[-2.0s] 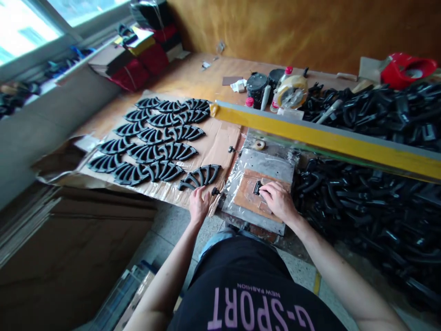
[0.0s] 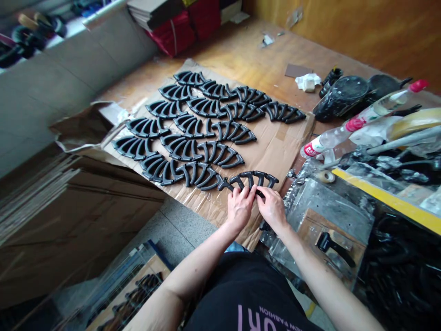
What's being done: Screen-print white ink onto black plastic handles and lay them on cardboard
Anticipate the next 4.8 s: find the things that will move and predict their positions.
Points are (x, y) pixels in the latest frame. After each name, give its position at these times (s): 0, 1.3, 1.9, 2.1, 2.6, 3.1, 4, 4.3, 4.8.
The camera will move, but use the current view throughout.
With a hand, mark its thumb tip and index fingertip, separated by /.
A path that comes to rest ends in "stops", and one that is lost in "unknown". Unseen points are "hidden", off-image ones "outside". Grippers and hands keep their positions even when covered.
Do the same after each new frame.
screen-printing frame with yellow edge: (403, 188) (403, 188) (403, 188) (403, 188) (403, 188) (403, 188) (352, 260) (325, 237) (322, 236)
clear squeegee: outside outside outside outside outside outside outside (360, 229) (343, 254)
bunch of black plastic handles: (251, 180) (281, 125) (288, 138) stops
black plastic handle: (337, 248) hidden hidden (343, 253) (348, 274) (351, 280) (364, 297) stops
left hand: (251, 199)/(255, 186) (274, 135)/(280, 133) (287, 179)/(287, 174) (299, 221)/(295, 217) (367, 287)/(351, 280) unknown
right hand: (258, 195)/(255, 188) (280, 139)/(280, 134) (322, 219)/(316, 212) (348, 254)/(344, 247) (359, 290)/(346, 278) (425, 282)/(424, 279) unknown

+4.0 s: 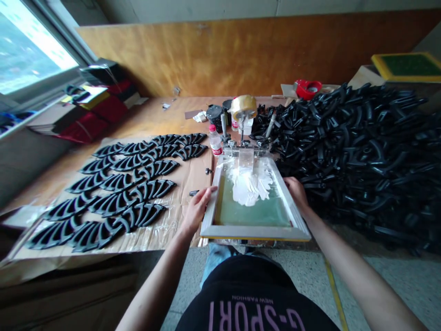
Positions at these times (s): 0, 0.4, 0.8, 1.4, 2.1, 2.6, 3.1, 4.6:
screen-printing frame with yellow edge: (251, 195) (248, 196) (247, 197) (253, 181) (261, 146) (261, 146) (252, 195) (264, 160)
clear squeegee: (246, 161) (244, 175) (244, 195) (246, 131) stops
black plastic handle: hidden hidden hidden hidden (282, 173) (250, 191) hidden (248, 196)
left hand: (211, 189)/(216, 187) (220, 203)/(216, 195) (220, 203)/(216, 195) (199, 169)/(212, 172) unknown

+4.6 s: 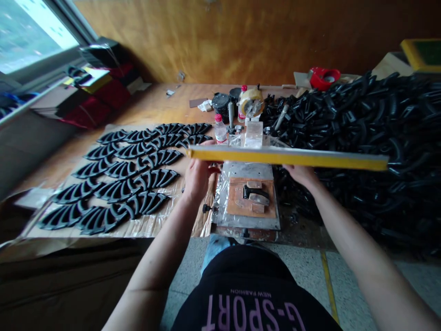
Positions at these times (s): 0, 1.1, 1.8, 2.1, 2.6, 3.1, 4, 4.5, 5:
screen-printing frame with yellow edge: (272, 154) (274, 136) (257, 188) (252, 191) (252, 190) (257, 192) (274, 137) (274, 137) (259, 184)
clear squeegee: (254, 134) (254, 134) (254, 134) (250, 167) (247, 190) (254, 122) stops
black plastic handle: (256, 192) hidden (186, 196) stops
black plastic handle: hidden (293, 178) hidden hidden hidden hidden (180, 206) (180, 203) (180, 201)
black plastic handle: hidden hidden hidden hidden hidden hidden (298, 183) (252, 192) hidden

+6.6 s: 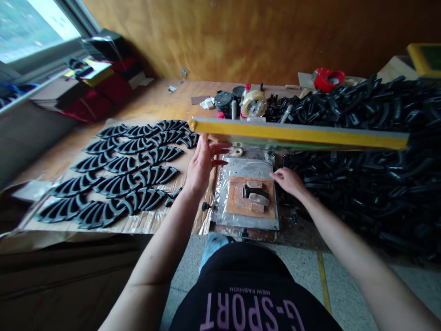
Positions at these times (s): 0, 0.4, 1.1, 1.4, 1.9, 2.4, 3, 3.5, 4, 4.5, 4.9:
screen-printing frame with yellow edge: (276, 137) (282, 136) (282, 136) (282, 136) (259, 191) (252, 190) (257, 191) (281, 135) (284, 130) stops
clear squeegee: (256, 120) (256, 120) (256, 120) (256, 120) (256, 120) (250, 194) (251, 161) hidden hidden hidden hidden
black plastic handle: (256, 191) (229, 207) (174, 210) stops
black plastic handle: hidden hidden (302, 170) (253, 193) hidden hidden hidden (255, 191) (227, 197) (176, 225) (179, 223)
left hand: (202, 138)/(218, 137) (241, 201)/(247, 206) (181, 203)/(183, 214) (197, 164)/(203, 163) (214, 186)/(219, 183) (222, 200)/(219, 192) (218, 194)/(216, 186) (201, 129)/(220, 133) (226, 202)/(235, 205) (176, 221)/(185, 228) (181, 219)/(189, 228)
right hand: (266, 182)/(272, 184) (244, 203)/(245, 204) (298, 172)/(295, 170) (264, 191)/(257, 187) (288, 174)/(283, 170) (257, 193)/(255, 196) (252, 167)/(248, 151) (269, 180)/(273, 181) (233, 201)/(236, 204) (196, 205)/(196, 205) (197, 204)/(198, 204)

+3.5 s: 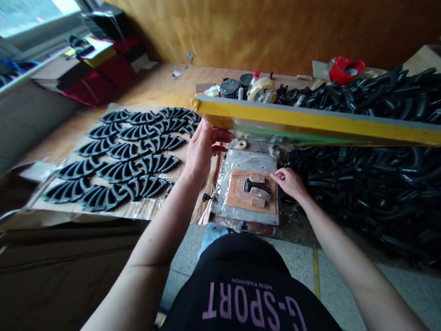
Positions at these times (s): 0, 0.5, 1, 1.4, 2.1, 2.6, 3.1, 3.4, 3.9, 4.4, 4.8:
black plastic handle: (174, 200) (174, 200) (174, 200) (174, 200) (174, 200) (170, 198) (170, 196) (157, 199) (151, 208) stops
black plastic handle: (257, 186) (228, 190) (176, 214) (179, 212) (172, 211) (171, 210) (170, 209) (170, 209) (170, 209) (158, 199) (159, 193)
left hand: (205, 115)/(224, 122) (227, 195)/(235, 199) (177, 210)/(185, 218) (181, 208)/(188, 217) (179, 207)/(182, 212) (181, 194)/(181, 199) (178, 191)/(179, 197) (163, 192)/(167, 198) (165, 204)/(168, 208) (178, 195)/(178, 196) (176, 192)/(180, 192)
right hand: (272, 175)/(276, 176) (233, 194)/(237, 197) (196, 195)/(197, 195) (198, 195)/(199, 195) (197, 190)/(197, 189) (196, 187)/(198, 183) (198, 184)/(199, 181) (199, 184)/(199, 181) (199, 184)/(199, 181) (198, 184)/(198, 180) (182, 198)/(180, 188)

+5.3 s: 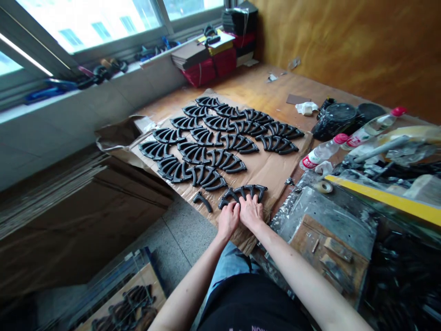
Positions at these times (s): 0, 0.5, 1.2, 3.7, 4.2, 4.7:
black plastic handle: (261, 192) (268, 183) (285, 163) (280, 165) stops
black plastic handle: (252, 191) (259, 180) (278, 159) (276, 164) stops
black plastic handle: (243, 193) (250, 181) (271, 158) (271, 163) stops
black plastic handle: (235, 195) (242, 184) (263, 157) (265, 163) stops
black plastic handle: (204, 200) (204, 200) (204, 200) hidden (294, 247) (288, 254)
black plastic handle: (226, 202) (232, 187) (254, 158) (257, 163) stops
white wiping cloth: hidden hidden hidden hidden outside (323, 264)
left hand: (237, 204)/(238, 204) (244, 194)/(244, 190) (264, 164)/(264, 166) unknown
right hand: (240, 202)/(240, 202) (246, 192)/(246, 188) (265, 167)/(265, 162) unknown

